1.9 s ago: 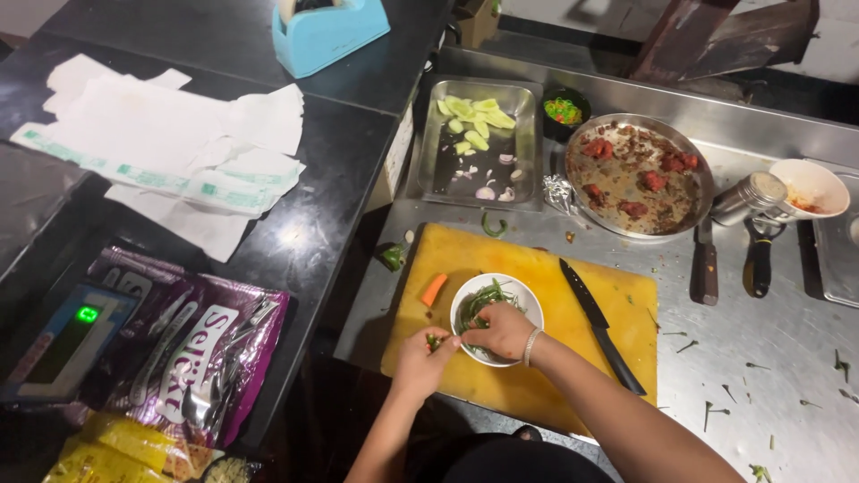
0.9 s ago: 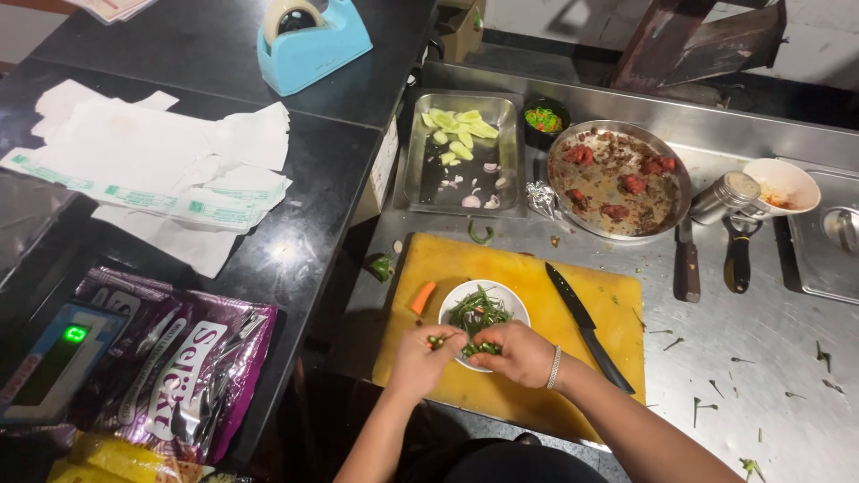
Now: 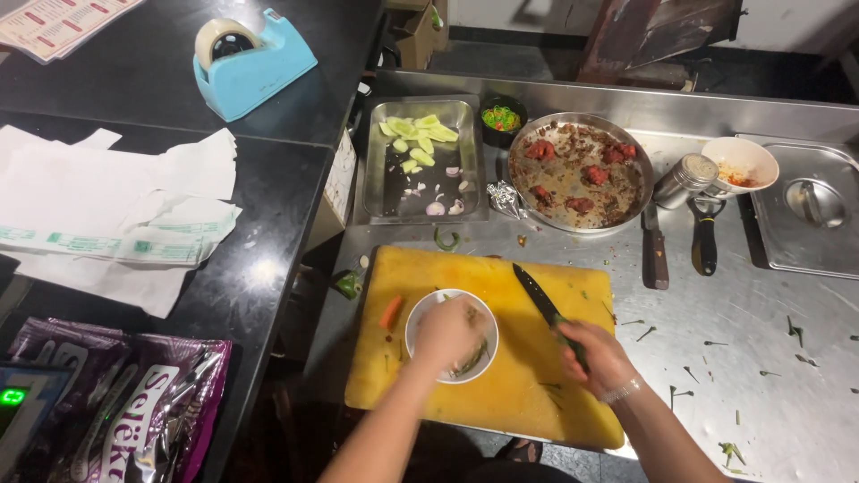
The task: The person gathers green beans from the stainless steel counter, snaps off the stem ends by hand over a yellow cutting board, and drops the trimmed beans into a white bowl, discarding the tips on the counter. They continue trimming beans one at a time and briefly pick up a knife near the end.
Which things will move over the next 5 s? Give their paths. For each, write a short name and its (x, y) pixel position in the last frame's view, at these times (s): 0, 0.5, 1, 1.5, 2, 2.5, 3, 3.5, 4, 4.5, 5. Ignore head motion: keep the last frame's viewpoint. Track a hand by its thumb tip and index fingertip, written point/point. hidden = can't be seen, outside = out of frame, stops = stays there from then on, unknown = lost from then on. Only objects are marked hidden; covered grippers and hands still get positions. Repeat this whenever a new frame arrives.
handful of green beans with a red one: (442, 305) (426, 264) (403, 266) stops
handful of green beans: hidden hidden hidden hidden hidden hidden hidden (453, 316) (492, 374) (482, 400) (483, 434)
left hand: (490, 319)/(471, 320) (414, 276)/(413, 262) (389, 286)/(395, 269) (414, 308)/(419, 305) (454, 350)/(455, 346) (502, 415)/(499, 413) (460, 434)/(458, 422) (441, 340)/(436, 326) (466, 398)/(462, 405) (452, 446)/(449, 439) (413, 351)/(422, 343)
right hand: (562, 324)/(556, 333) (437, 280)/(439, 267) (469, 270)/(458, 258) (515, 367)/(508, 356) (476, 342)/(469, 342) (446, 309)/(451, 309) (438, 311)/(454, 307) (460, 310)/(454, 315) (480, 374)/(466, 371) (481, 379)/(472, 399) (483, 411)/(480, 412)

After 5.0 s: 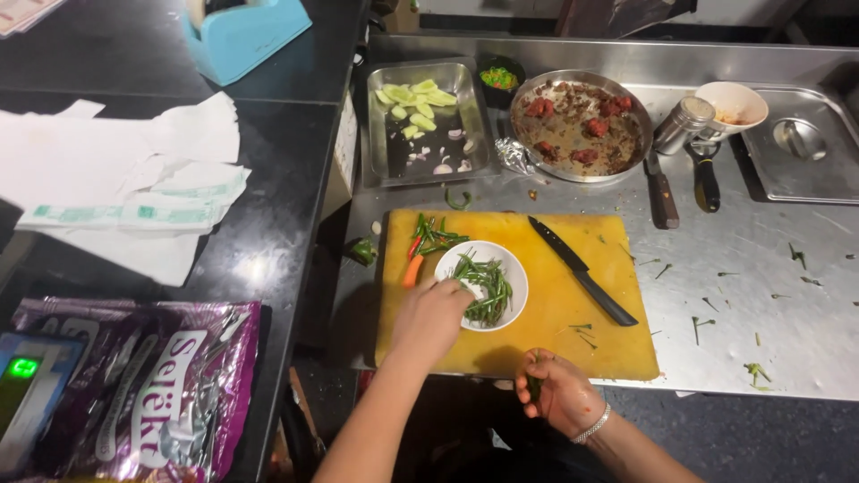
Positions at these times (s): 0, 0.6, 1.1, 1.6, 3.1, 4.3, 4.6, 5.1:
handful of green beans: (533, 386) (530, 348) (527, 317) (518, 358) (544, 368) (624, 384) (610, 391) (565, 355)
left hand: (461, 308)/(468, 301) (457, 293)/(459, 295) (494, 331)/(486, 335) (509, 374)/(507, 374) (512, 374)/(517, 375) (555, 349)/(561, 340) (484, 288)/(484, 291) (471, 282)/(468, 283)
right hand: (531, 365)/(527, 366) (523, 357)/(535, 369) (502, 313)/(495, 310) (511, 340)/(528, 347) (529, 365)/(523, 355) (622, 365)/(595, 363) (607, 366)/(604, 373) (539, 345)/(551, 359)

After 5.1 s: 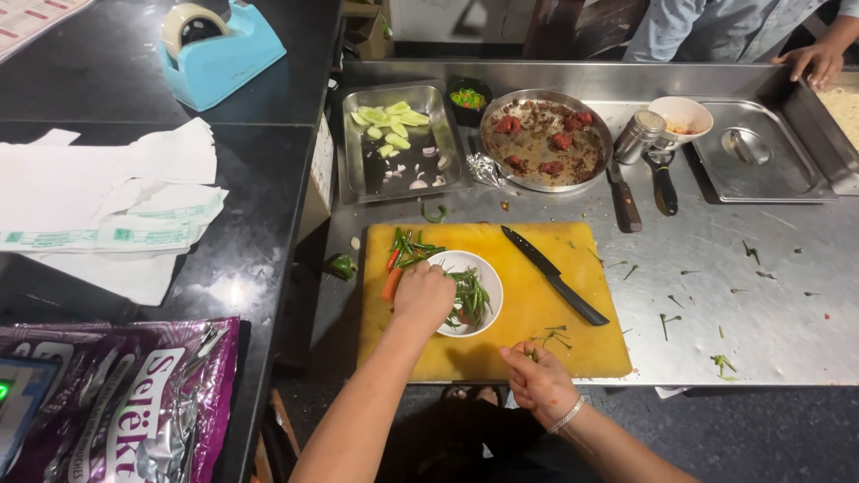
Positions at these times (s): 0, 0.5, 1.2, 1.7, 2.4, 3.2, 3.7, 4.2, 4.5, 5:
handful of green beans: (533, 357) (517, 335) (514, 355) (507, 367) (581, 357) (554, 384) (562, 382) (559, 380) (558, 387) (572, 390)
left hand: (441, 292)/(439, 293) (467, 313)/(464, 312) (472, 363)/(479, 367) (478, 373)/(475, 374) (534, 358)/(531, 358) (463, 301)/(464, 299) (525, 371)/(526, 373) (528, 375)/(526, 377) (536, 363)/(527, 362) (445, 294)/(443, 287)
right hand: (508, 349)/(520, 362) (497, 325)/(489, 332) (491, 348)/(482, 347) (485, 363)/(477, 360) (584, 339)/(572, 350) (541, 361)/(538, 374) (546, 364)/(536, 369) (540, 380)/(535, 384) (530, 388)/(527, 399) (541, 385)/(560, 398)

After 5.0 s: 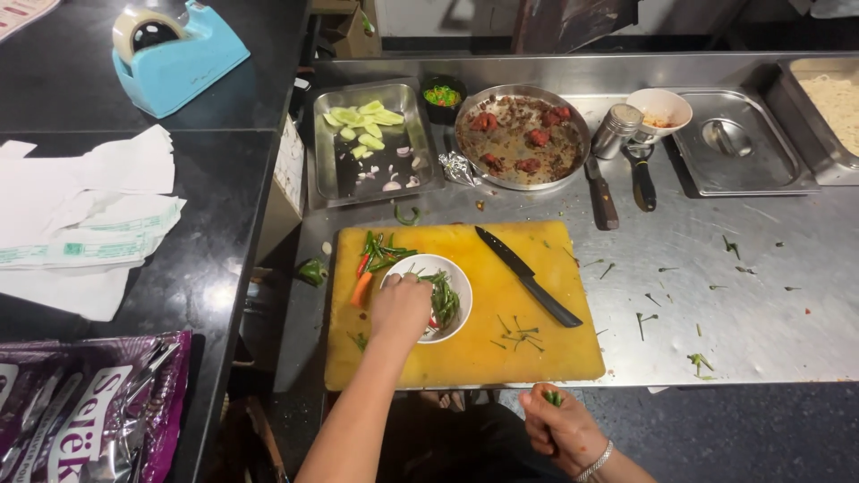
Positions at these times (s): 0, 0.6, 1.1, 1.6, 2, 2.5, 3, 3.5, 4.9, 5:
handful of green beans: (553, 400) (525, 385) (568, 409) (533, 365) (479, 366) (511, 368) (524, 329) (491, 301) (420, 251) (420, 251)
left hand: (423, 303)/(422, 296) (516, 401)/(502, 403) (467, 309)/(459, 311) (447, 307)/(435, 307) (451, 344)/(447, 346) (455, 299)/(438, 310) (457, 292)/(449, 294) (455, 325)/(450, 333) (417, 363)/(402, 342) (416, 365)/(400, 347)
right hand: (521, 396)/(541, 409) (525, 364)/(519, 378) (563, 374)/(560, 384) (506, 360)/(509, 363) (465, 366)/(459, 346) (483, 377)/(484, 372) (498, 321)/(503, 335) (463, 300)/(457, 305) (486, 340)/(485, 322) (507, 347)/(506, 336)

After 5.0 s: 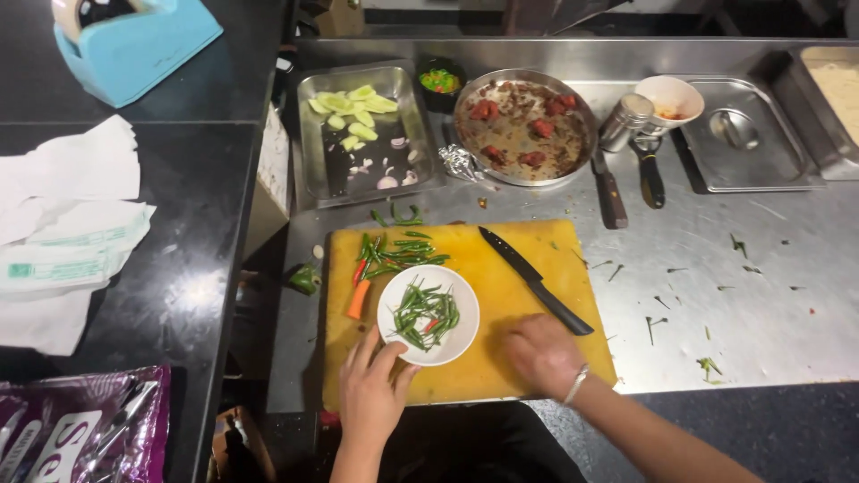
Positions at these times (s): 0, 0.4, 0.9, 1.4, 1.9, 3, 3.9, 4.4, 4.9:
white bowl of green beans: (428, 314) (424, 324) (429, 320) (506, 328) (520, 336) (473, 169) (464, 181) stops
black kitchen knife: (533, 279) (542, 268) (601, 357) (552, 305) (568, 316) (519, 169) (518, 312) (564, 323) (643, 283)
small pile of bean stems: hidden hidden (590, 324) (652, 304) stops
left hand: (417, 369)/(399, 350) (415, 378)/(397, 357) (419, 373)/(401, 353) (456, 371)/(439, 338) (401, 334)/(382, 320) (377, 333)/(370, 320) (498, 350)/(497, 326) (513, 357)/(510, 340) (491, 280)/(489, 273)
right hand: (511, 347)/(511, 336) (562, 294)/(569, 275) (608, 388)/(616, 372) (537, 336)/(549, 339) (553, 344)/(557, 339) (500, 185)/(509, 188) (498, 334)/(491, 336) (534, 348)/(533, 351) (619, 312)/(623, 310)

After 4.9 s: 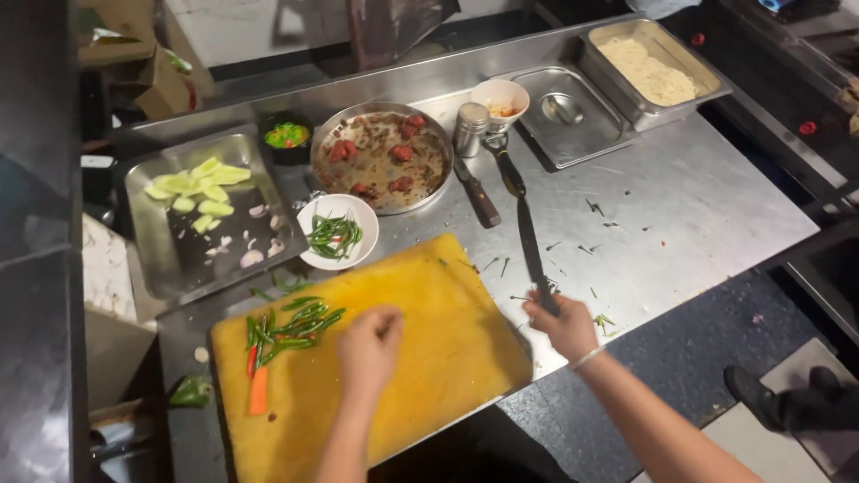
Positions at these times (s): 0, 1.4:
black kitchen knife: (537, 274) (499, 290)
left hand: (398, 320)/(394, 312) (468, 377)/(467, 364)
right hand: (526, 307)/(530, 302) (513, 316)/(511, 299)

